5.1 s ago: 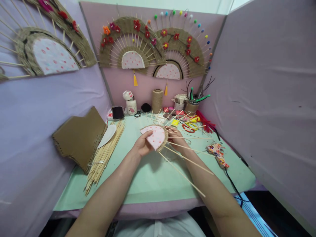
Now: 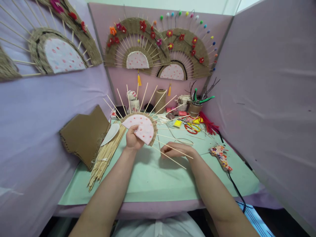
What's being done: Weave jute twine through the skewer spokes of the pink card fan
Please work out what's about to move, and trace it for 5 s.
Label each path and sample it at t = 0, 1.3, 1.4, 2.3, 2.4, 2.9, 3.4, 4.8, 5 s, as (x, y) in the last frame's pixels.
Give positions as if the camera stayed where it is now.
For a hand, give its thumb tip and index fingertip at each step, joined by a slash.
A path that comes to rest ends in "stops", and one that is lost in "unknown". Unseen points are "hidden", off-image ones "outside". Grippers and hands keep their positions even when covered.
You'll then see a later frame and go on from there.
pink card fan with skewer spokes: hidden (139, 125) (138, 126) (140, 125) (141, 125) (143, 125) (146, 124) (139, 122) (134, 120)
strand of jute twine: (162, 149) (181, 134) (182, 135) (158, 150) (159, 148) (160, 142) (164, 139) (168, 136) (181, 131)
right hand: (164, 157)/(166, 159) (183, 129)/(185, 130) (184, 130)/(186, 132) (158, 158)/(158, 159) (159, 154)/(158, 154) (167, 135)/(163, 129) (167, 132)/(165, 129) (169, 134)/(168, 132) (181, 127)/(183, 127)

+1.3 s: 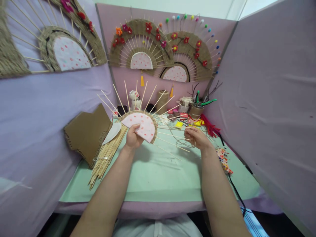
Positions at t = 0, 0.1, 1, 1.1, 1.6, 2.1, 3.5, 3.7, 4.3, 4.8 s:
pink card fan with skewer spokes: (141, 125) (141, 125) (143, 125) (144, 125) (145, 125) (149, 124) (142, 121) (138, 119) (137, 120) (151, 125)
strand of jute twine: (183, 136) (184, 136) (160, 150) (161, 149) (162, 142) (166, 140) (170, 137) (183, 133) (168, 145) (171, 139)
left hand: (140, 124)/(143, 117) (139, 124)/(142, 117) (140, 123)/(144, 116) (141, 123)/(145, 117) (144, 123)/(147, 118) (149, 123)/(151, 121) (151, 126)/(152, 120) (149, 125)/(146, 118) (148, 123)/(147, 116) (158, 129)/(160, 126)
right hand: (185, 130)/(187, 132) (187, 131)/(188, 133) (159, 158)/(160, 159) (160, 154)/(160, 155) (169, 135)/(165, 130) (169, 133)/(167, 130) (171, 135)/(170, 133) (184, 128)/(185, 128) (169, 149)/(170, 150) (169, 138)/(170, 142)

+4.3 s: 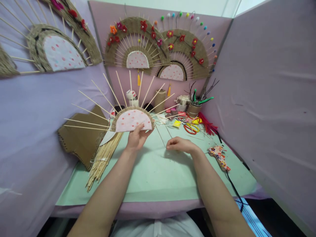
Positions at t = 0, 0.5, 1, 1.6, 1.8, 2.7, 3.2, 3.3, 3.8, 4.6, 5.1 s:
pink card fan with skewer spokes: (133, 120) (148, 125) (151, 127) (141, 123) (139, 122) (163, 137) (165, 138) (165, 138) (165, 138) (158, 133) (151, 128)
strand of jute twine: (166, 145) (168, 138) (174, 133) (181, 133) (184, 132) (180, 133) (180, 132) (179, 131) (180, 131) (182, 130) (185, 131)
left hand: (145, 123)/(144, 116) (156, 129)/(157, 125) (157, 131)/(160, 128) (148, 127)/(148, 125) (147, 126)/(146, 124) (166, 142)/(171, 140) (168, 144)/(177, 143) (168, 144)/(176, 143) (168, 145)/(177, 143) (161, 138)/(169, 134) (155, 133)/(161, 127)
right hand: (167, 148)/(168, 150) (167, 138)/(168, 141) (174, 129)/(174, 132) (184, 129)/(185, 129) (191, 129)/(191, 128) (180, 129)/(182, 126) (179, 128)/(182, 126) (179, 128)/(182, 126) (180, 128)/(183, 125) (182, 126)/(184, 124) (187, 125)/(188, 125)

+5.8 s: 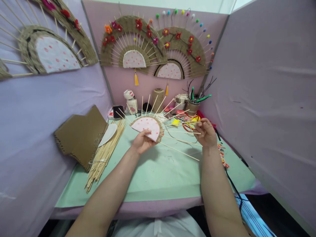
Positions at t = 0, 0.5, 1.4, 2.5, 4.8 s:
pink card fan with skewer spokes: (148, 127) (157, 133) (159, 136) (154, 134) (161, 141)
strand of jute twine: (190, 129) (183, 127) (175, 129) (183, 129) (177, 133)
left hand: (152, 132)/(158, 126) (158, 139)/(167, 134) (161, 145)/(170, 135) (156, 142)/(166, 131) (158, 152)/(169, 142)
right hand: (202, 123)/(202, 120) (188, 122)/(190, 119) (171, 128)/(172, 121) (191, 120)/(192, 121) (171, 129)/(170, 130)

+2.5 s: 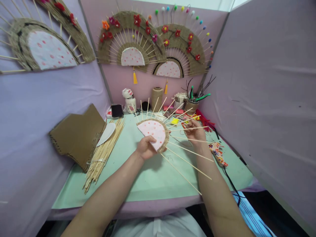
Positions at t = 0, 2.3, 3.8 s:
pink card fan with skewer spokes: (154, 133) (160, 140) (158, 138)
strand of jute twine: (183, 128) (176, 132) (175, 127)
left hand: (155, 141)/(165, 131) (157, 151)/(169, 141) (154, 141)/(168, 133)
right hand: (190, 119)/(191, 120) (171, 128)/(169, 129) (174, 127)/(175, 125)

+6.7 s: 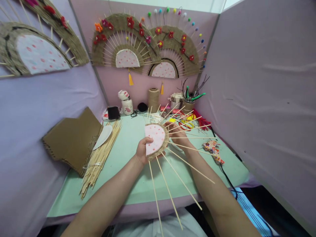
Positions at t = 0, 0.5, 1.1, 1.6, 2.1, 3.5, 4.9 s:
pink card fan with skewer spokes: (156, 139) (157, 140) (153, 140) (154, 143) (155, 147) (157, 148) (161, 152)
strand of jute twine: (174, 132) (171, 132) (167, 134) (167, 134) (167, 133) (178, 129) hidden
left hand: (153, 140)/(165, 133) (154, 145)/(165, 136) (150, 134)/(157, 131) (151, 138)/(158, 134) (151, 143)/(159, 138) (152, 144)/(162, 137) (155, 147)/(166, 142)

